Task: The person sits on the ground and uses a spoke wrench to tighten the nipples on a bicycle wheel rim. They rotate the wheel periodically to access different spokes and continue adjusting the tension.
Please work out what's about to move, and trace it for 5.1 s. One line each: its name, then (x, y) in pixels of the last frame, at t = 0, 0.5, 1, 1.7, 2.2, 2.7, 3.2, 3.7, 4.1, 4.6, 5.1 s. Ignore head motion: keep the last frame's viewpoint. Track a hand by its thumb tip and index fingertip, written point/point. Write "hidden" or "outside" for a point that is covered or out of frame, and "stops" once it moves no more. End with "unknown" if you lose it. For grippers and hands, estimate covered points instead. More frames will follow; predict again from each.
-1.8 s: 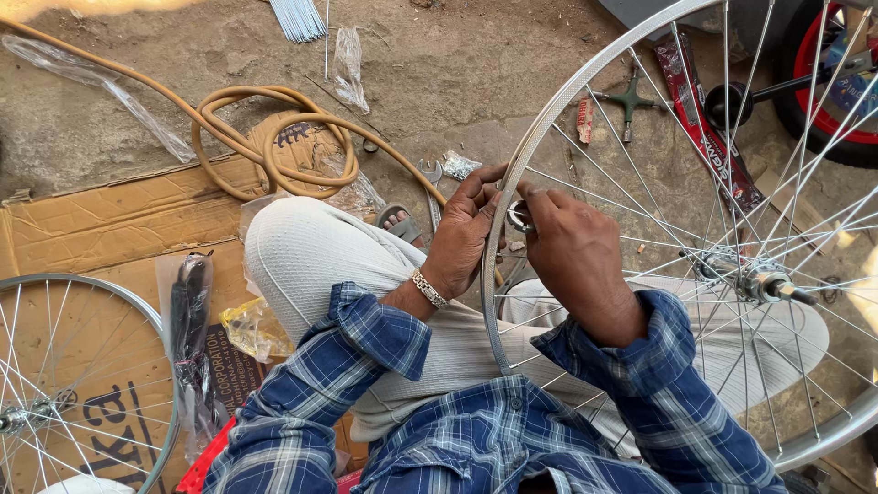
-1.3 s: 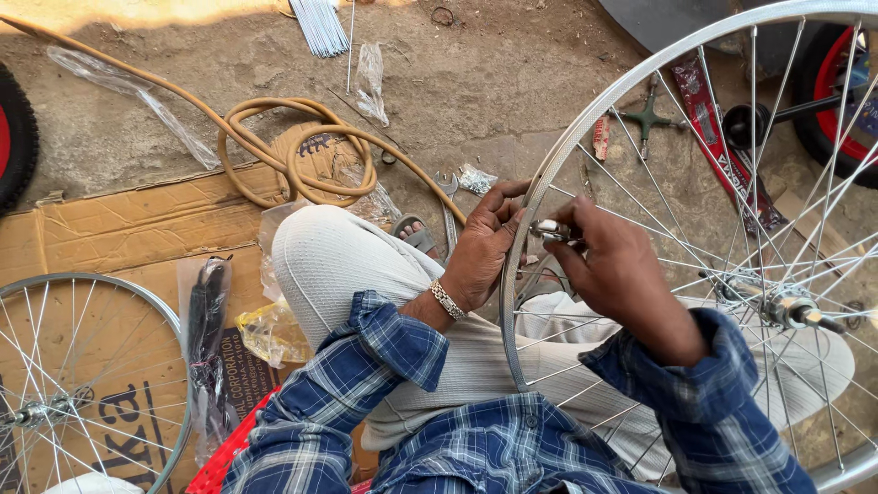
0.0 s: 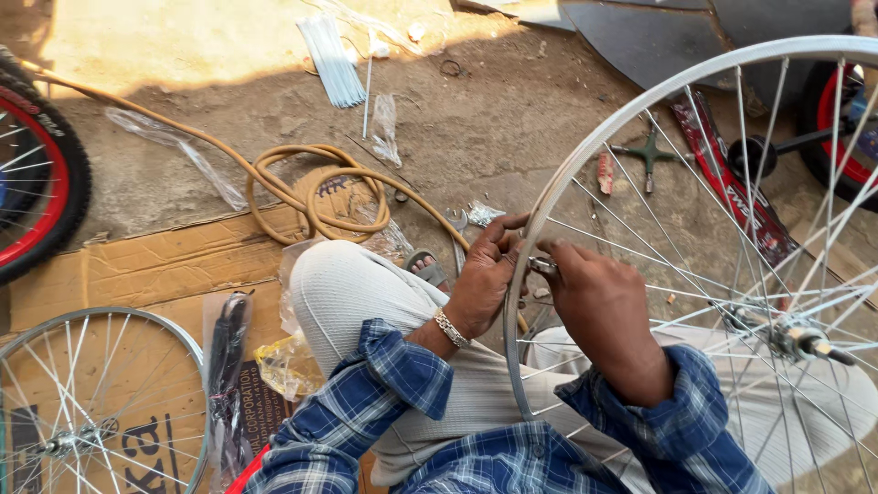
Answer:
silver spoked bicycle wheel: (775, 329) (788, 330) (763, 315) (750, 316) (745, 319) (746, 316) (748, 317) (748, 316) (753, 316) stops
round metal spoke wrench: (543, 265) (551, 261) (557, 233) (552, 225) (591, 231) (540, 252) (545, 261) (542, 259) (538, 257) (542, 266) (551, 262)
right hand: (542, 271)/(544, 245) (546, 278)/(548, 240) (549, 251)/(566, 219) (561, 216)/(561, 213) (585, 232)/(591, 221) (545, 254)/(546, 245) (544, 258)/(563, 247) (537, 277)/(541, 248) (541, 278)/(553, 272) (540, 269)/(549, 258) (539, 277)/(552, 261)

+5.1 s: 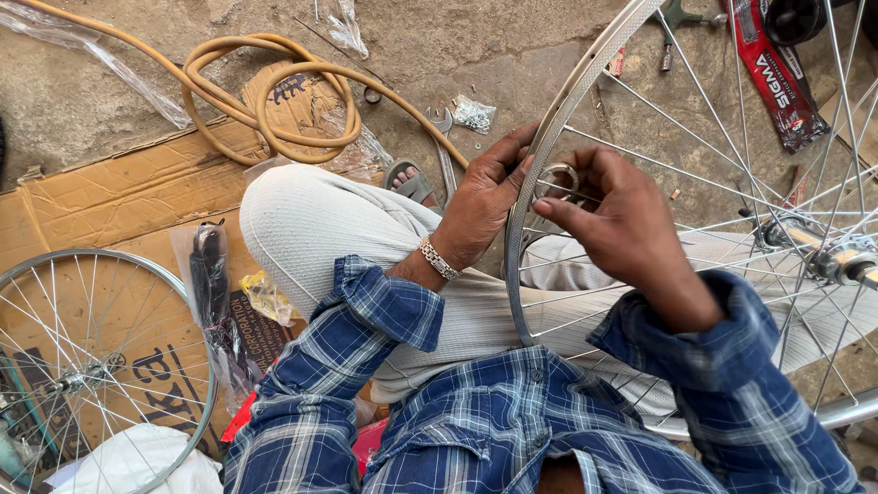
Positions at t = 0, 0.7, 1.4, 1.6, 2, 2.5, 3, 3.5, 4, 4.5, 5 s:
silver spoked bicycle wheel: (807, 250) (803, 246) (836, 254) (830, 248) (823, 250) (808, 260) (798, 252) (805, 240) (791, 221) stops
round metal spoke wrench: (557, 184) (555, 184) (561, 133) (576, 128) (597, 136) (562, 177) (549, 181) (537, 180) (536, 198) (523, 171) (524, 188)
left hand: (530, 163)/(542, 127) (531, 157)/(543, 123) (520, 209)/(530, 119) (522, 207)/(528, 114) (525, 209)/(528, 116) (522, 171)/(541, 149) (508, 164)/(521, 144) (503, 166)/(511, 158) (488, 184)/(505, 144) (488, 160)/(500, 105) (492, 175)/(505, 121)
right hand: (542, 203)/(558, 182) (534, 196)/(567, 178) (580, 147)/(567, 131) (558, 143)/(577, 108) (599, 125)/(608, 109) (564, 179)/(572, 166) (542, 199)/(551, 181) (527, 209)/(549, 197) (530, 243)/(552, 222) (523, 194)/(540, 173) (529, 185)/(525, 162)

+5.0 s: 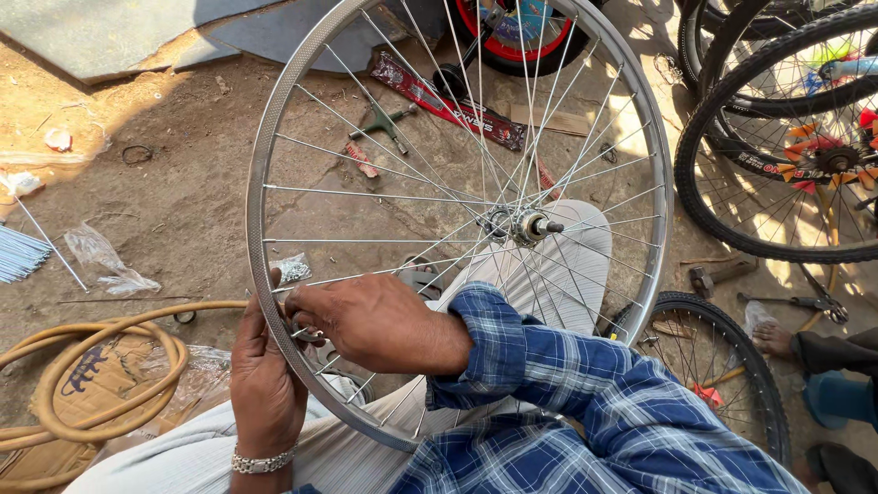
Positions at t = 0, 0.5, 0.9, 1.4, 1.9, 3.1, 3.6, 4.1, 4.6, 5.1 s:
silver spoked bicycle wheel: (516, 224) (504, 251) (499, 252) (507, 246) (500, 250) (495, 239) (513, 217) (511, 227) (482, 257) (488, 270)
round metal spoke wrench: (305, 329) (304, 327) (303, 326) (325, 314) (317, 320) (296, 317) (281, 302) (292, 295) (293, 292) (310, 342)
left hand: (288, 324)/(273, 276) (290, 308)/(284, 270) (290, 306)/(284, 268) (291, 307)/(287, 270) (294, 306)/(283, 267) (281, 309)/(268, 269) (249, 289)/(250, 249) (284, 327)/(295, 303) (290, 334)/(288, 286) (303, 325)/(290, 283)
right hand: (304, 326)/(294, 309) (304, 322)/(293, 311) (308, 348)/(309, 319) (333, 333)/(307, 285) (308, 341)/(320, 314) (292, 330)/(287, 301) (273, 330)/(271, 278) (296, 313)/(287, 275) (296, 286)/(295, 268) (306, 333)/(308, 322)

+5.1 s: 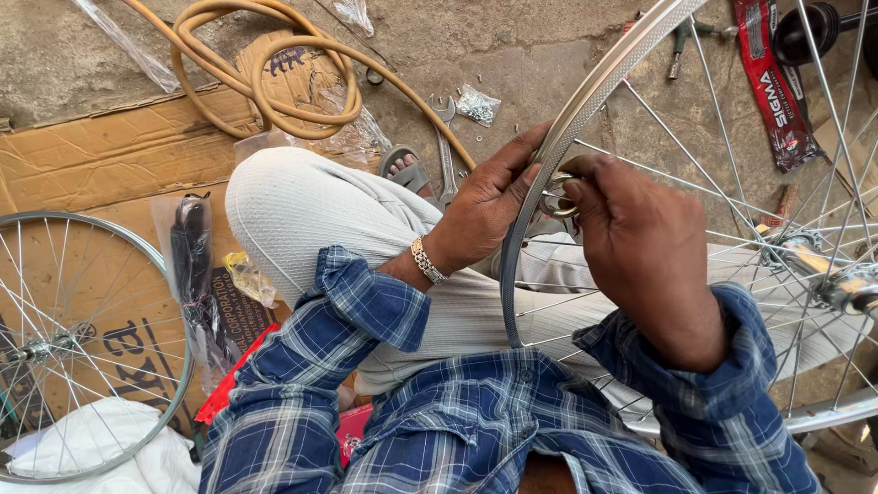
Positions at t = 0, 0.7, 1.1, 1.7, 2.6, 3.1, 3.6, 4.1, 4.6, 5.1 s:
silver spoked bicycle wheel: (818, 272) (813, 271) (815, 269) (817, 276) (829, 264) (804, 260) (802, 261) (803, 267) (810, 266) (817, 265)
round metal spoke wrench: (560, 195) (558, 197) (560, 188) (561, 199) (630, 96) (551, 181) (548, 179) (550, 185) (548, 182) (557, 178)
left hand: (540, 174)/(553, 125) (536, 167)/(551, 125) (533, 165)/(550, 122) (536, 166)/(557, 128) (534, 154)/(554, 135) (529, 151)/(550, 132) (526, 144)/(548, 125) (529, 153)/(546, 126) stops
right hand: (569, 184)/(571, 175) (569, 175)/(561, 174) (553, 217)/(560, 170) (554, 204)/(572, 188) (625, 106)/(649, 114) (568, 171)/(558, 161) (563, 168)/(565, 154) (550, 202)/(565, 206) (547, 186)/(545, 161) (542, 192)/(563, 158)

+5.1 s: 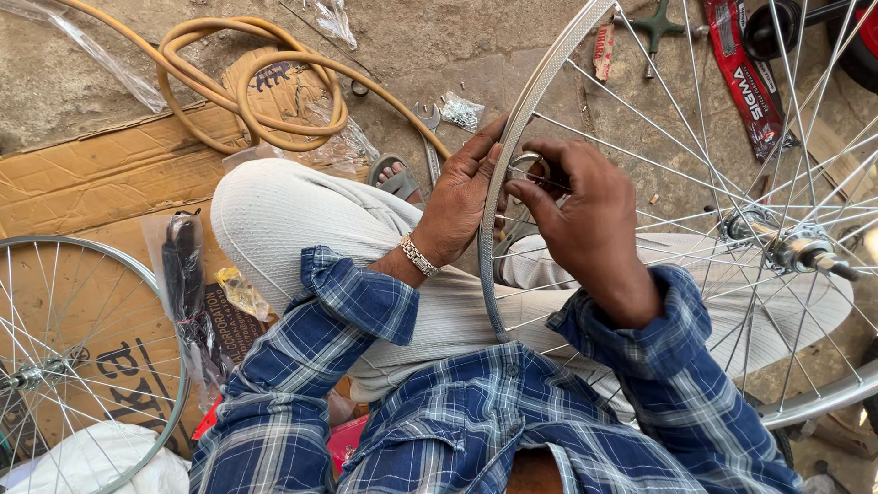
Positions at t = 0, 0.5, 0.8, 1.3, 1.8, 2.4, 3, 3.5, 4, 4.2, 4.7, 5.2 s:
silver spoked bicycle wheel: (771, 239) (766, 232) (764, 244) (762, 242) (751, 241) (743, 243) (752, 239) (739, 244) (740, 239) (740, 237) (738, 234) (727, 225)
round metal spoke wrench: (527, 174) (508, 124) (535, 144) (579, 127) (523, 177) (519, 179) (529, 178) (515, 178) (523, 174) (555, 160) (534, 189) (499, 153)
left hand: (499, 151)/(516, 118) (477, 92)/(503, 54) (499, 136)/(515, 94) (503, 160)/(515, 102) (506, 155)/(512, 97) (509, 153)/(515, 100) (508, 149)/(516, 90) (508, 148)/(518, 91) (505, 143)/(514, 89) (496, 163)/(515, 136) (491, 162)/(509, 122) (482, 146)/(495, 106)
right hand: (514, 189)/(531, 155) (504, 136)/(532, 143) (508, 165)/(536, 162) (549, 158)/(578, 153) (530, 171)/(529, 163) (511, 207)/(531, 206) (513, 184)/(536, 171) (515, 198)/(524, 195) (511, 201)/(529, 193) (544, 186)/(569, 178) (515, 205)/(532, 196) (511, 138)/(501, 132)

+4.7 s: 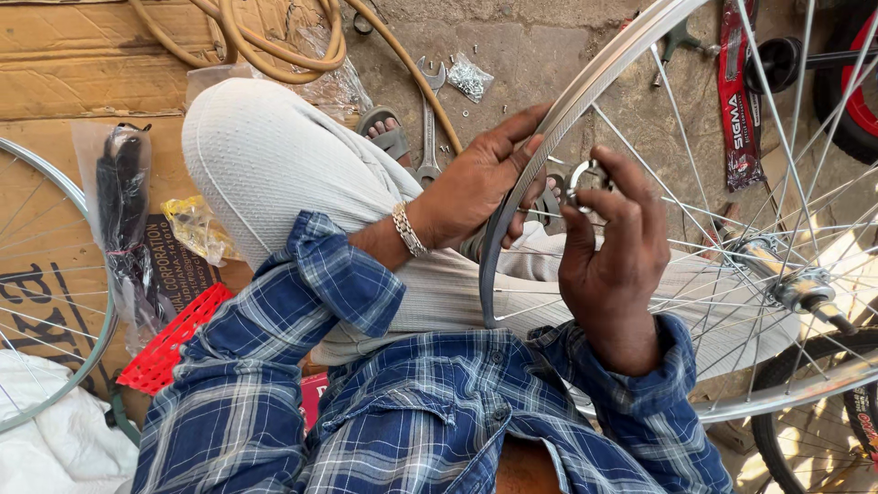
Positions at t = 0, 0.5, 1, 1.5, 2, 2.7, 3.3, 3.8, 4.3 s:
silver spoked bicycle wheel: (779, 272) (769, 260) (765, 254) (766, 259) (770, 254) (782, 253) (784, 253) (810, 249) (797, 245)
round metal spoke wrench: (589, 185) (557, 137) (548, 143) (552, 152) (564, 132) (546, 194) (549, 192) (601, 142) (608, 135)
left hand: (538, 145)/(560, 104) (530, 125)/(550, 83) (529, 119)/(551, 90) (532, 122)/(554, 99) (538, 122)/(559, 79) (538, 131)/(553, 79) (538, 129)/(553, 78) (626, 46)/(647, 45) (586, 186)/(583, 104)
right hand: (563, 198)/(584, 192) (577, 123)/(564, 114) (566, 125)/(555, 113) (521, 179)/(563, 138) (567, 127)/(577, 128) (550, 180)/(549, 174) (547, 182)/(561, 193) (579, 169)/(607, 161) (577, 153)/(626, 103)

